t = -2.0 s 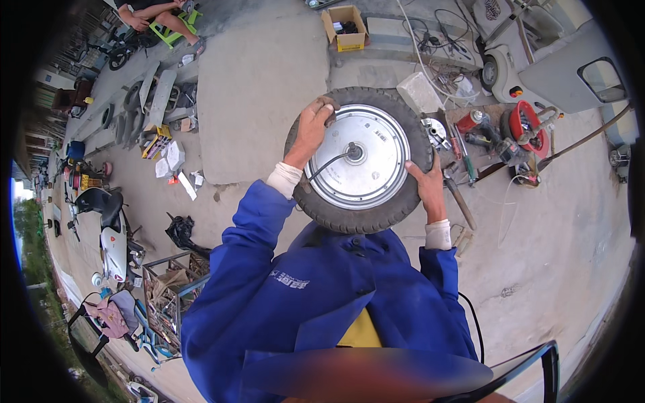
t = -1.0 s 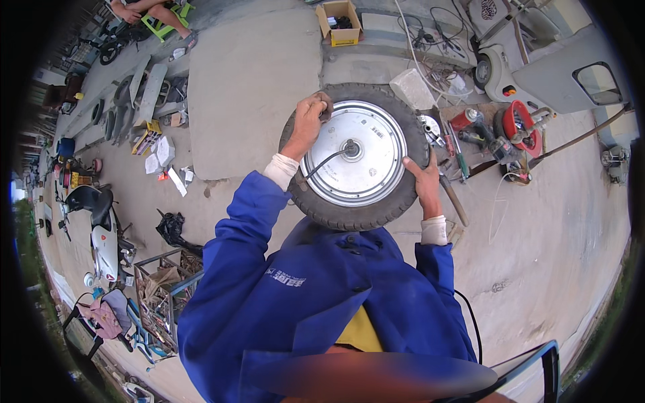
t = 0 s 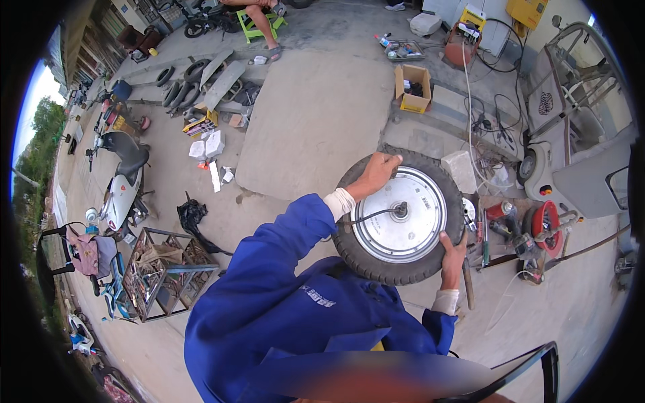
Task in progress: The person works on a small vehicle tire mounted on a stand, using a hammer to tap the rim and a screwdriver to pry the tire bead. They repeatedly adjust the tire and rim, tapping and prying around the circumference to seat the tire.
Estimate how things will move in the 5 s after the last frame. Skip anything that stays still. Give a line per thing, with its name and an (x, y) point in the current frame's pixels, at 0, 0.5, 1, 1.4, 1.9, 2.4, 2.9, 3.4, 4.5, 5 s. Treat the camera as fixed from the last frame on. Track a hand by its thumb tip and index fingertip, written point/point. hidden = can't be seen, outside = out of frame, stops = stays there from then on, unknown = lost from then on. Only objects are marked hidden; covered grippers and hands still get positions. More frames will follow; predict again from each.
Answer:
metal socket wrench: (392, 170) (392, 168) (394, 170) (390, 167) (390, 169) (386, 166) (381, 166) (375, 167) (404, 237) (408, 239)
left hand: (398, 162)/(393, 171) (398, 157)/(397, 164) (401, 157)/(398, 165) (400, 152)/(396, 162) (402, 155)/(390, 170) (395, 153)/(386, 169) (390, 150)/(382, 168) (388, 146)/(375, 163) (419, 220)/(404, 238) (422, 228)/(409, 242)

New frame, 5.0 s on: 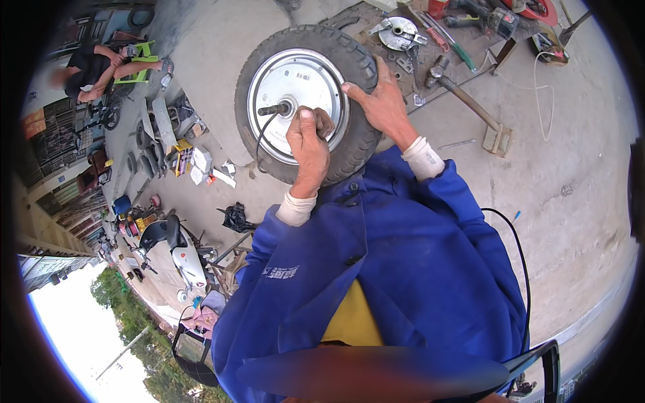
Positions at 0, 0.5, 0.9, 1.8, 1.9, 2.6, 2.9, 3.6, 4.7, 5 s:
metal socket wrench: (322, 123) (326, 128) (329, 129) (325, 129) (326, 133) (324, 129) (315, 132) (319, 96) stops
left hand: (309, 109)/(317, 129) (304, 111)/(310, 133) (311, 111)/(315, 129) (312, 110)/(318, 134) (312, 112)/(315, 136) (308, 109)/(313, 129) (308, 144)/(293, 133) (268, 156)/(278, 147) (270, 164)/(276, 156) (268, 144)/(272, 139)
right hand: (342, 88)/(381, 58) (340, 88)/(377, 58) (339, 88)/(377, 58) (342, 89)/(380, 58) (342, 90)/(380, 57) (340, 89)/(376, 55) (344, 88)/(378, 55) (344, 82)/(372, 48) (344, 59)/(357, 42) (348, 66)/(373, 43)

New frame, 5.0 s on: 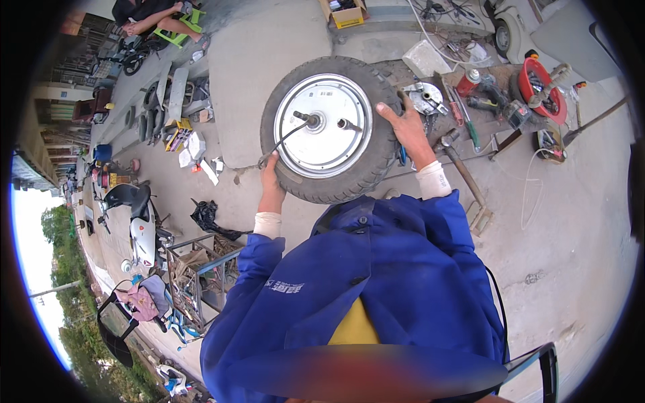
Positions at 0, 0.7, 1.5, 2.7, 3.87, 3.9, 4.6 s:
small dark metal socket: hidden (425, 145) (435, 141) (354, 169) stops
left hand: (273, 152)/(277, 149) (271, 164)/(276, 162) (279, 162)/(279, 164) (296, 162)/(302, 156) (293, 161)/(301, 159) (293, 161)/(301, 159) (284, 150)/(295, 148)
right hand: (374, 106)/(399, 95) (422, 149)/(423, 146) (420, 139)/(422, 136) (343, 168)/(354, 163) stops

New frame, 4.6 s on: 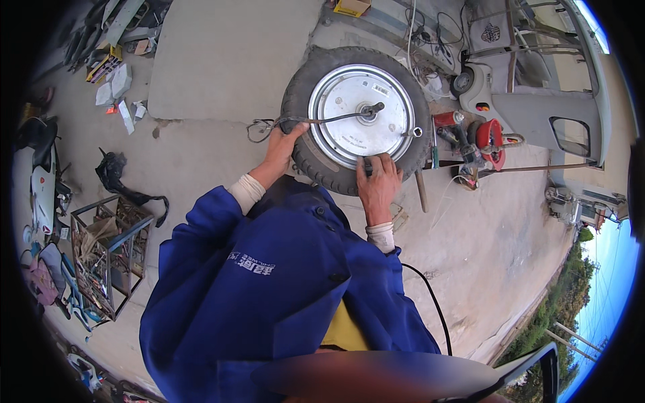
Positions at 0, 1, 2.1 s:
black tire with silver hub motor and cable: (358, 119) (356, 119) (326, 116)
small dark metal socket: (368, 165) (367, 167) (395, 149)
left hand: (304, 124)/(307, 124) (304, 128)/(301, 124) (272, 122)/(267, 120)
right hand: (359, 161)/(368, 160) (360, 162)/(369, 160) (394, 150)/(394, 148)

